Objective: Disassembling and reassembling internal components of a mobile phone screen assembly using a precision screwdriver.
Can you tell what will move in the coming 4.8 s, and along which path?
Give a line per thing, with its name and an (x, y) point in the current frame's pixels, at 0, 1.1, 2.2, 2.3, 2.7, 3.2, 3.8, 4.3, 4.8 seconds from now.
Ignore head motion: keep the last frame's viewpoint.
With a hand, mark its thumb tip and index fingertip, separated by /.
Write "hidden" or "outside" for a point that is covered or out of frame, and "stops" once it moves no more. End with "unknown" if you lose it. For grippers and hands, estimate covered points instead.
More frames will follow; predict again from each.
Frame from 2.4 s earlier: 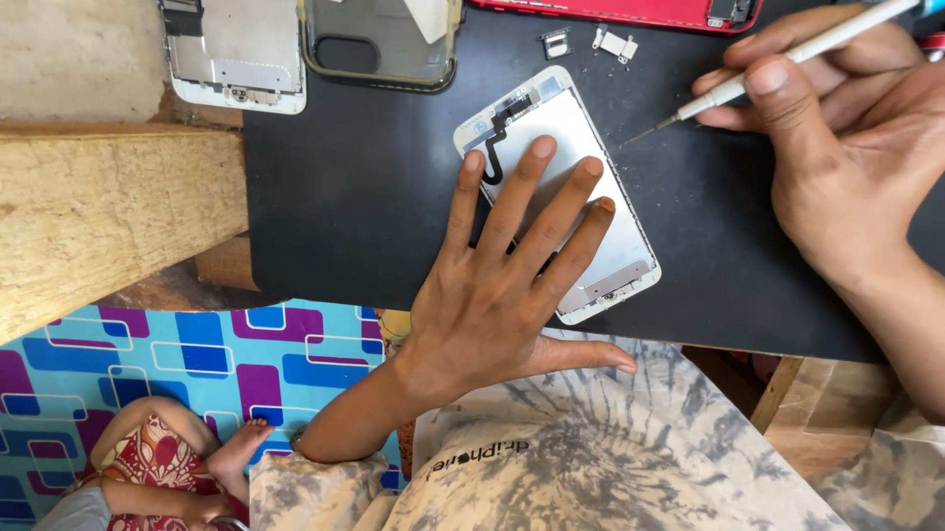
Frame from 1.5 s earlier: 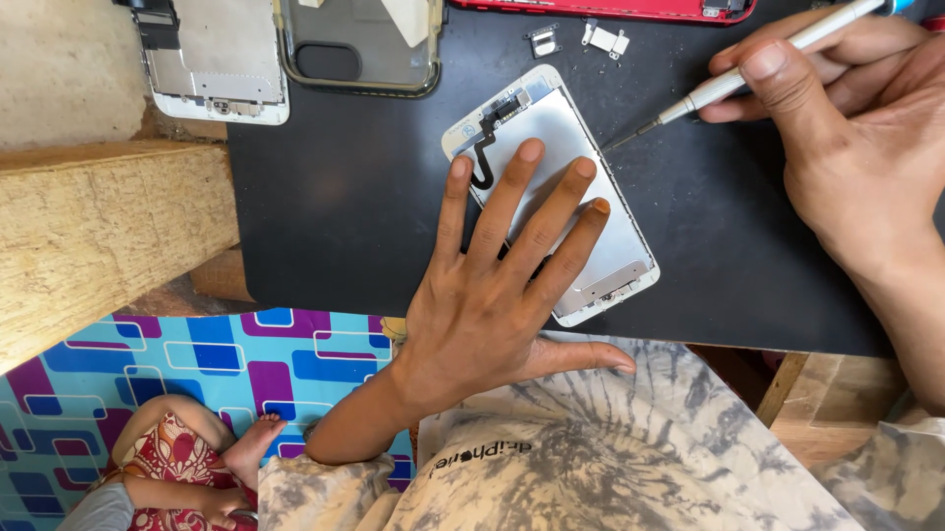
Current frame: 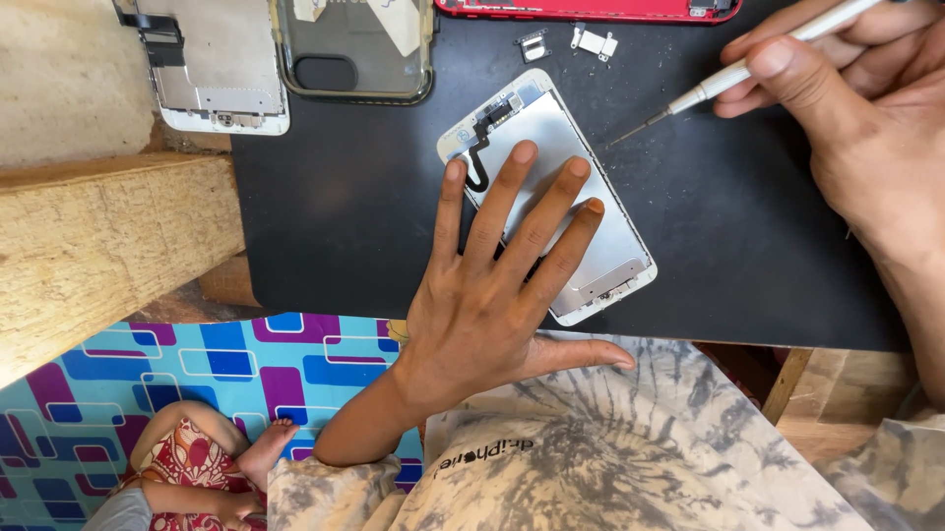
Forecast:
silver precision screwdriver with blue cap: (750, 68) (740, 95) (710, 99) stops
right hand: (753, 44)/(743, 43) (744, 91)/(767, 63) (710, 112)/(719, 85) (703, 116)/(717, 83) (695, 118)/(708, 79) (700, 117)/(709, 84) (700, 121)/(710, 83) (688, 119)/(718, 74) (676, 108)/(720, 78)

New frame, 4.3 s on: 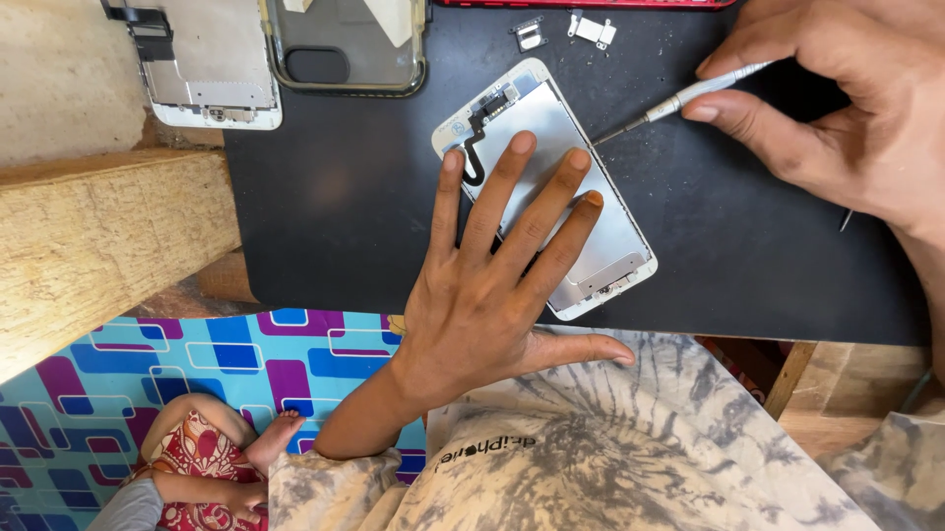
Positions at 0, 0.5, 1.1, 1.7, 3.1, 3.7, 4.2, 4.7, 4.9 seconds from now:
white phone screen assembly with metal backplate: (545, 189) (545, 190) (544, 191) (539, 204) (517, 221) (484, 232) (485, 189) (486, 204) (490, 213)
silver precision screwdriver with blue cap: (716, 84) (717, 80) (716, 82) (698, 186) (580, 212) (833, 117) (855, 119) (770, 18) (776, 30)
left hand: (642, 353)/(595, 200) (643, 352)/(593, 199) (642, 351)/(593, 199) (550, 278)/(527, 214) (507, 273)/(487, 167) (489, 274)/(424, 201) (514, 229)/(417, 162) (549, 228)/(421, 158) (578, 282)/(495, 148)
right hand: (690, 107)/(721, 58) (678, 95)/(723, 64) (670, 96)/(717, 68) (624, 263)/(708, 177) (631, 249)/(605, 199) (880, 124)/(862, 115) (806, 128)/(839, 96) outside outside

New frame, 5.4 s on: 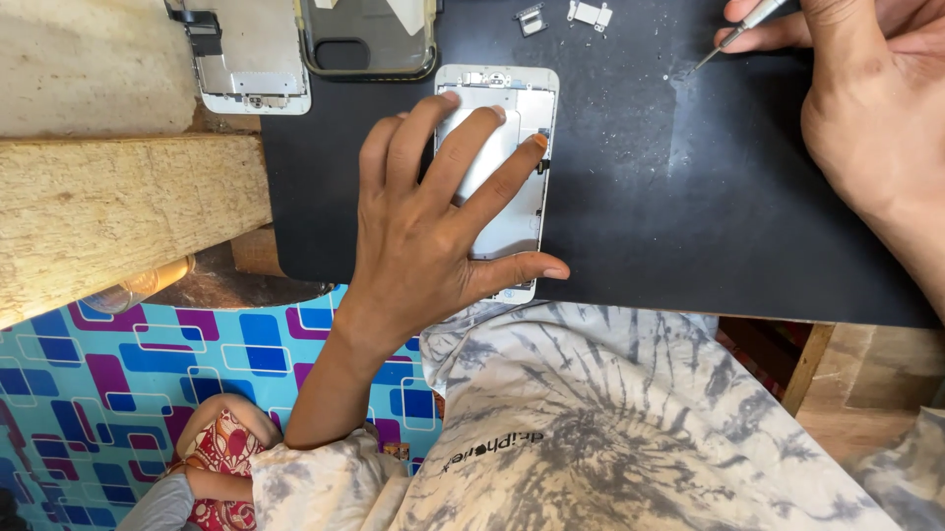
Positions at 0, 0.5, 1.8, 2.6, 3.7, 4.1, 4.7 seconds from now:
silver precision screwdriver with blue cap: (766, 10) (762, 19) (762, 22) hidden outside outside (759, 93)
left hand: (579, 267)/(543, 144) (534, 172)/(525, 159) (553, 186)/(533, 136) (560, 206)/(541, 152) stops
right hand: outside outside outside/(738, 12) unknown

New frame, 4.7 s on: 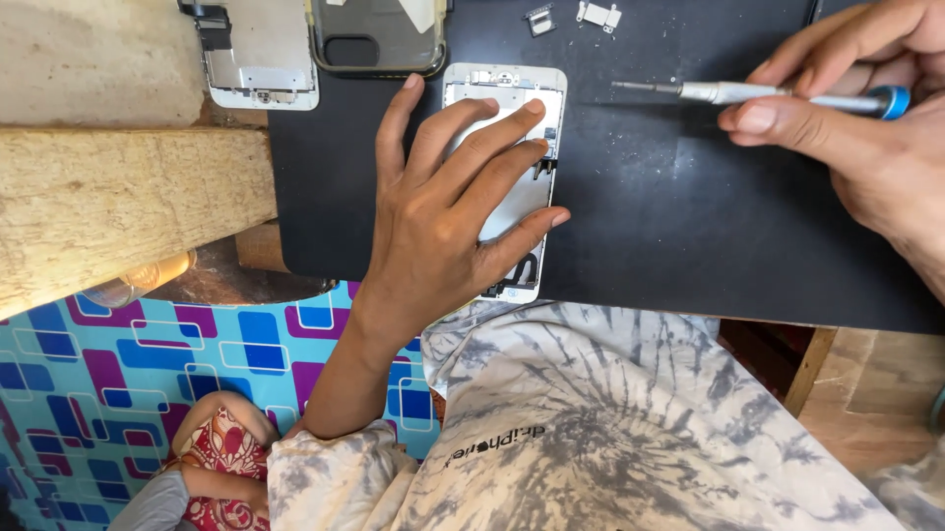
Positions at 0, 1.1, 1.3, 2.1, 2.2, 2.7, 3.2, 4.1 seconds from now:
silver precision screwdriver with blue cap: (763, 94) (690, 148) (689, 150) (688, 156) (688, 157) (686, 157) stops
left hand: (568, 207)/(548, 154) (570, 201)/(550, 152) (571, 203)/(551, 150) (571, 201)/(552, 149) (572, 202)/(552, 149) (572, 205)/(552, 153) (573, 206)/(551, 159) (537, 198)/(546, 158)
right hand: (758, 104)/(813, 66) (667, 163)/(683, 150) (668, 167)/(682, 151) (655, 171)/(676, 144) (655, 170)/(673, 144) (653, 166)/(673, 143) (648, 161)/(674, 141) (639, 163)/(670, 141)

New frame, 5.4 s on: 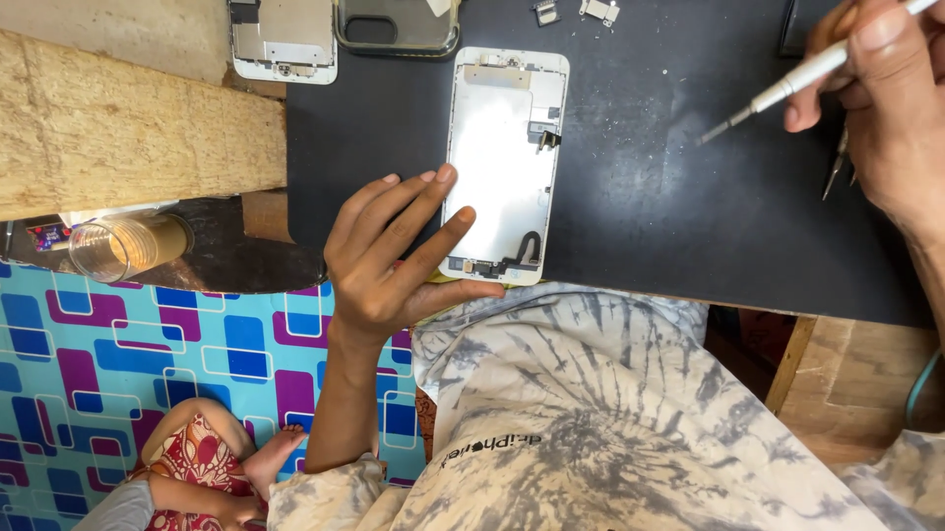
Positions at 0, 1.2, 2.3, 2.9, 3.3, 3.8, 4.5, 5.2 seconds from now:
white phone screen assembly with metal backplate: (503, 164) (521, 154) (520, 151) (524, 146) (523, 147) (525, 149) (522, 150) (490, 173)
silver precision screwdriver with blue cap: (820, 66) (732, 20) (719, 20) (729, 20) (724, 21) (728, 23) (738, 13) (744, 26)
left hand: (508, 280)/(477, 216) (555, 269)/(510, 215) (562, 288)/(494, 124) (547, 270)/(545, 56) (545, 262)/(530, 74) (544, 289)/(540, 55) (536, 201)/outside (479, 107)/(434, 96)
right hand: (872, 14)/(839, 45) (750, 5)/outside outside outside outside outside outside outside/(761, 5)

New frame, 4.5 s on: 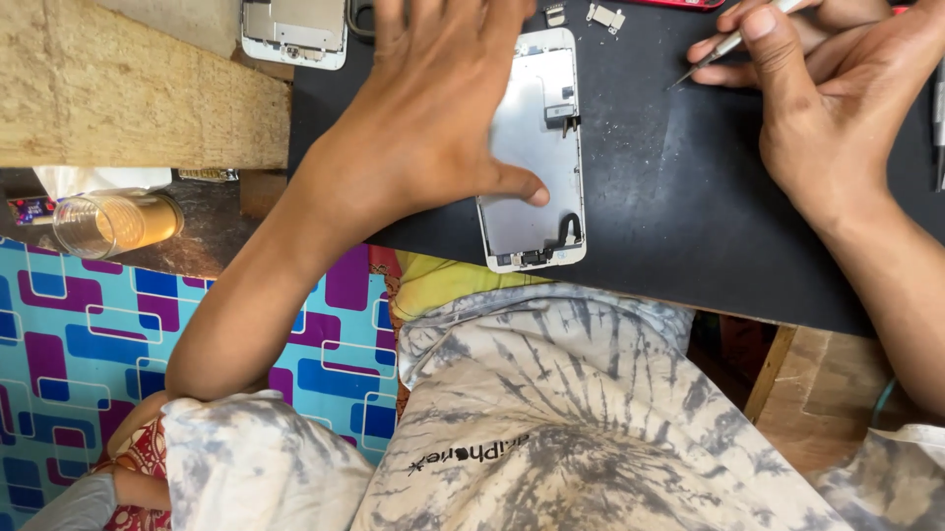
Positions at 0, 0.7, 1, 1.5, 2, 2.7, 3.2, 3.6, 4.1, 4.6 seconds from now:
white phone screen assembly with metal backplate: (529, 152) (501, 171) (518, 171) (518, 177) stops
silver precision screwdriver with blue cap: (743, 32) (747, 45) (740, 44) (711, 61) (701, 87) (692, 90) (690, 90) stops
left hand: (539, 204)/(526, 0) (495, 105)/(450, 92) (468, 100)/(436, 108) (477, 135)/(433, 113) (482, 148)/(432, 106) (541, 201)/(484, 144) (541, 198)/(486, 143) (550, 205)/(490, 148) stops
right hand: (753, 19)/outside (762, 18)/(764, 26) (757, 10)/(743, 15) (703, 69)/outside (689, 99)/outside (683, 94)/(719, 69) (678, 99)/(692, 109) (677, 106)/(703, 98) (682, 104)/(725, 54) (685, 99)/(731, 61)

